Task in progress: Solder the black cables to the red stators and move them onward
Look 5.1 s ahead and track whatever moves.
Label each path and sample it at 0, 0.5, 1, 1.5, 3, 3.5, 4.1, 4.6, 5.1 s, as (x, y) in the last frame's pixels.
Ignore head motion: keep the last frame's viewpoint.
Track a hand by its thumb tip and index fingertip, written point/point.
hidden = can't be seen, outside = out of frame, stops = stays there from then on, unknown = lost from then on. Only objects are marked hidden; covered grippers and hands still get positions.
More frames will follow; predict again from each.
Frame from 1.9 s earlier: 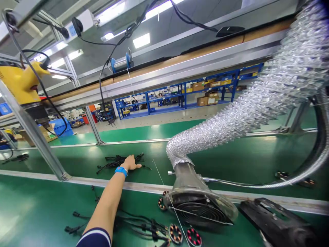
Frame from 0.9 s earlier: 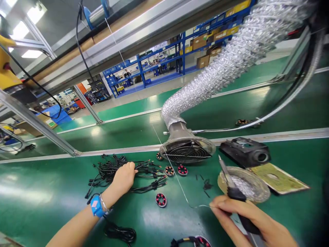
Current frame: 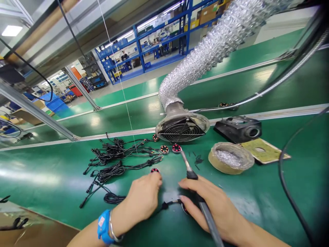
soldering iron: (200, 200) (198, 197) (196, 193) (198, 193) (195, 192) (206, 190) (204, 185) (201, 190) (189, 192)
red stator: (155, 172) (176, 191) (180, 186) (183, 188) (182, 188) hidden hidden hidden hidden
coiled black cable: (109, 172) (109, 172) (109, 172) (109, 172) (112, 172) (119, 189) (123, 186) (122, 187) (121, 189)
left hand: (158, 182)/(160, 184) (166, 181)/(169, 189) (175, 179)/(170, 183) (178, 186)/(172, 190) (148, 158)/(148, 161) (168, 186)/(165, 185) (179, 175)/(177, 191) (172, 171)/(172, 182) (176, 183)/(177, 189)
right hand: (186, 194)/(180, 188) (181, 198)/(180, 182) (186, 190)/(178, 177) (189, 190)/(181, 181) (188, 189)/(180, 181) (188, 180)/(185, 176) (187, 178)/(185, 172) (182, 180)/(183, 178) (182, 183)/(173, 180)

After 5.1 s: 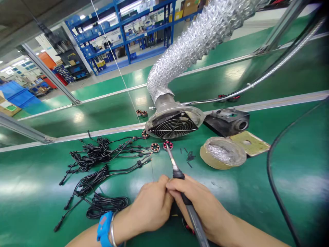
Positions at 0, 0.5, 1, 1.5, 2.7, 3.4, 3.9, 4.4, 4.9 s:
soldering iron: (188, 202) (195, 191) (218, 195) (238, 187) (234, 200) (196, 196) (195, 193) (192, 193) (242, 204)
coiled black cable: (105, 206) (105, 202) (106, 201) (108, 199) (111, 197) (113, 196) (111, 196) (112, 198) (111, 199)
left hand: (170, 189)/(171, 196) (176, 184)/(169, 192) (165, 181)/(163, 185) (165, 181)/(164, 185) (168, 181)/(165, 186) (171, 181)/(167, 191) (172, 182)/(168, 189) (168, 181)/(165, 187) (167, 181)/(166, 188)
right hand: (178, 191)/(168, 189) (182, 185)/(172, 178) (193, 182)/(182, 166) (203, 180)/(198, 179) (208, 193)/(197, 187) (180, 184)/(169, 181) (179, 183)/(172, 181) (180, 182)/(170, 176) (212, 194)/(196, 186)

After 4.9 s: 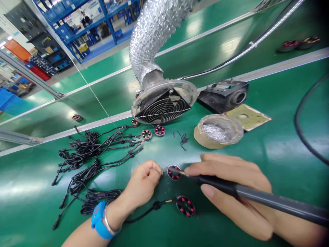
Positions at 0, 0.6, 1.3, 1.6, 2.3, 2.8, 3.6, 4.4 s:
soldering iron: (236, 190) (232, 195) (234, 191) (193, 188) (192, 191) (190, 183) (196, 178) (239, 190)
left hand: (159, 169)/(159, 176) (160, 170)/(159, 177) (161, 169)/(159, 177) (162, 168)/(159, 178) (167, 169)/(160, 181) (163, 172)/(159, 178) stops
right hand: (204, 181)/(186, 175) (204, 189)/(187, 185) (198, 176)/(184, 165) (173, 174)/(162, 172) (173, 175)/(161, 176) (175, 174)/(166, 171) (178, 167)/(168, 162) (209, 186)/(194, 184)

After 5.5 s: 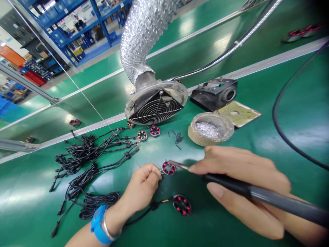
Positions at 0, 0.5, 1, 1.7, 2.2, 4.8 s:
soldering iron: (249, 191) (261, 180) (177, 177) (220, 193) (219, 191) hidden
red stator: (169, 167) (166, 169) (162, 171) (166, 167) (166, 167) (60, 208)
coiled black cable: (95, 203) (92, 207) (93, 206) (95, 204) (95, 204) (50, 194)
red stator with black cable attached: (182, 204) (182, 204) (182, 204) (182, 204) (182, 204) (78, 199)
left hand: (160, 171)/(159, 180) (159, 167)/(157, 176) (152, 170)/(148, 174) (147, 170)/(146, 176) (147, 170)/(146, 177) outside/(16, 217)
right hand: (210, 180)/(196, 174) (225, 160)/(217, 149) (167, 169)/(157, 170) (193, 186)/(175, 176) (193, 187)/(177, 180) unknown

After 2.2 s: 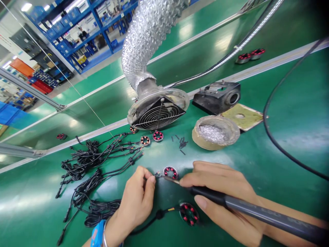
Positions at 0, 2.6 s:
red stator: (171, 174) (68, 218)
coiled black cable: (100, 211) (57, 201)
red stator with black cable attached: (189, 213) (75, 217)
left hand: (152, 176)/(151, 184) (10, 245)/(25, 224)

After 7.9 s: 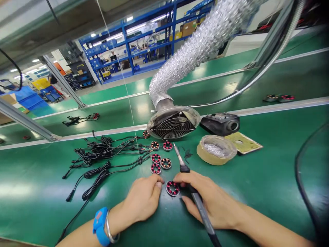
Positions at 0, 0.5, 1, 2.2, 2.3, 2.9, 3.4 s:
soldering iron: (195, 196) (188, 200) (189, 198) (202, 185) (203, 189) (202, 189) (201, 192)
red stator: (173, 188) (174, 194) (178, 191) (186, 185) (189, 180) (180, 182) (180, 178)
coiled black cable: (95, 185) (95, 185) (95, 185) (101, 189) (107, 193) (110, 197) (112, 207)
left hand: (160, 184)/(165, 185) (167, 186)/(162, 194) (173, 193)/(165, 197) (157, 176)/(151, 180) (167, 189)/(159, 192) (176, 184)/(170, 200) (174, 177)/(169, 189)
right hand: (188, 192)/(175, 181) (177, 199)/(170, 187) (178, 196)/(173, 185) (182, 188)/(180, 171) (182, 186)/(181, 171) (181, 187)/(179, 177) (182, 184)/(180, 181)

